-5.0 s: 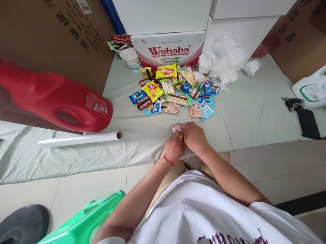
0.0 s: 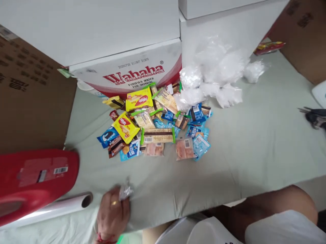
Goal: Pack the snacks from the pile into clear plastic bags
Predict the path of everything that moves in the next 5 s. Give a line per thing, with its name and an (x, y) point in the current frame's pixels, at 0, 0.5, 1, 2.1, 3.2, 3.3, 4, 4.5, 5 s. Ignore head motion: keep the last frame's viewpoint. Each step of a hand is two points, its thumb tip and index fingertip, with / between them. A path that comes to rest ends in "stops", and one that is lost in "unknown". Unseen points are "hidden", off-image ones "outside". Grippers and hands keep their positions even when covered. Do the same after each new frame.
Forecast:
clear plastic wrap: (126, 191) (128, 192) (145, 198) (178, 164) (185, 159) (187, 160) (191, 154) (192, 157) (188, 168)
left hand: (124, 195)/(126, 185) (124, 194)/(127, 189) (145, 197)/(140, 196) (177, 171)/(171, 155) (172, 163)/(171, 162) (173, 166)/(169, 160) (182, 179)/(172, 163) (185, 185)/(179, 168) (182, 184)/(181, 183)

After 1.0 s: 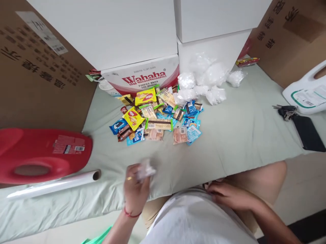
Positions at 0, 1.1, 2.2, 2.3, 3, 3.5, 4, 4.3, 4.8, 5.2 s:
clear plastic wrap: (146, 170) (174, 145) (179, 141) (181, 141) (184, 136) (184, 138) (181, 146) (179, 148) (186, 160) (182, 161)
left hand: (146, 169)/(142, 167) (173, 148)/(168, 137) (168, 143)/(168, 144) (169, 145)/(167, 142) (176, 153)/(169, 144) (178, 156)/(174, 147) (176, 154)/(175, 157) (175, 154)/(171, 158) (169, 160)/(166, 155) (149, 156)/(146, 152)

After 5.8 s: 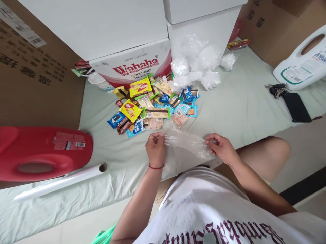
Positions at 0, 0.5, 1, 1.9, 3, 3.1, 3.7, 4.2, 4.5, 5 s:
clear plastic wrap: (187, 144) (178, 141) (175, 142) (180, 150) (179, 148) (177, 147) (182, 146) (180, 148) (179, 149) (182, 149)
left hand: (165, 134)/(162, 135) (167, 137)/(168, 140) (171, 147)/(166, 142) (167, 158)/(173, 156) (160, 148)/(163, 144) (159, 144)/(161, 143) (161, 141)/(160, 139) (166, 145)/(168, 149) (166, 138)/(167, 134) (166, 138)/(166, 131)
right hand: (204, 141)/(206, 142) (185, 147)/(185, 144) (176, 144)/(179, 145) (195, 133)/(198, 135) (193, 130)/(191, 127) (180, 150)/(183, 148) (164, 177)/(166, 180) (153, 183)/(151, 188) (185, 183)/(178, 176) (187, 129)/(185, 132)

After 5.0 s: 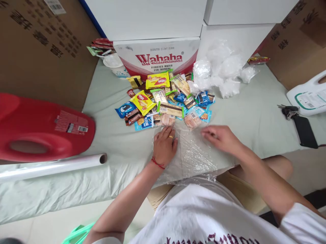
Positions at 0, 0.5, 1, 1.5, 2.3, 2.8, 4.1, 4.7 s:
clear plastic wrap: (191, 152) (189, 152) (189, 154) (180, 160) (182, 156) (180, 147) (169, 143) (175, 150)
green-ended cracker packet: (171, 110) (173, 94) (181, 82) (179, 149) (182, 150) (182, 150) (183, 152) (178, 150)
left hand: (176, 138)/(176, 131) (175, 138)/(176, 130) (174, 136)/(176, 130) (159, 130)/(170, 125) (162, 144)/(168, 147) (161, 174)/(163, 163) (179, 151)/(181, 148) (147, 135)/(145, 127)
right hand: (203, 134)/(199, 136) (172, 105)/(175, 95) (184, 92)/(188, 82) (183, 158)/(179, 144) (208, 180)/(201, 181) (205, 145)/(206, 149) (182, 142)/(178, 143) (180, 165)/(176, 166)

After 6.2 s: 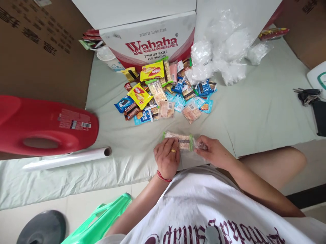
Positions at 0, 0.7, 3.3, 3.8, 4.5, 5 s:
clear plastic wrap: (183, 142) (172, 135) (273, 31) stops
green-ended cracker packet: (179, 142) (172, 137) (273, 31) stops
clear plastic wrap: (203, 73) (203, 73) (203, 73) (199, 73) (188, 116) (189, 116)
left hand: (176, 147)/(180, 138) (179, 159)/(183, 145) unknown
right hand: (195, 149)/(199, 147) (183, 143)/(173, 130) (296, 30)/(290, 34) (209, 79)/(206, 74) (192, 114)/(196, 114) (218, 87)/(220, 81)

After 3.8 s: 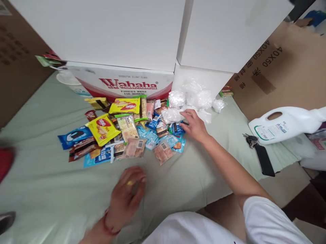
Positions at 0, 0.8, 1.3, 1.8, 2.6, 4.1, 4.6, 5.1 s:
clear plastic wrap: (175, 116) (158, 161) (159, 161) (163, 155) (160, 162) (161, 180) (175, 175) (181, 177)
left hand: (144, 180)/(147, 179) (153, 162)/(153, 158) (146, 160)/(146, 157) unknown
right hand: (183, 123)/(180, 118) (162, 163)/(168, 160) (190, 130)/(192, 123) (176, 153)/(176, 145) (167, 169)/(167, 162) (185, 182)/(182, 181) (185, 185)/(187, 181) (196, 190)/(198, 187)

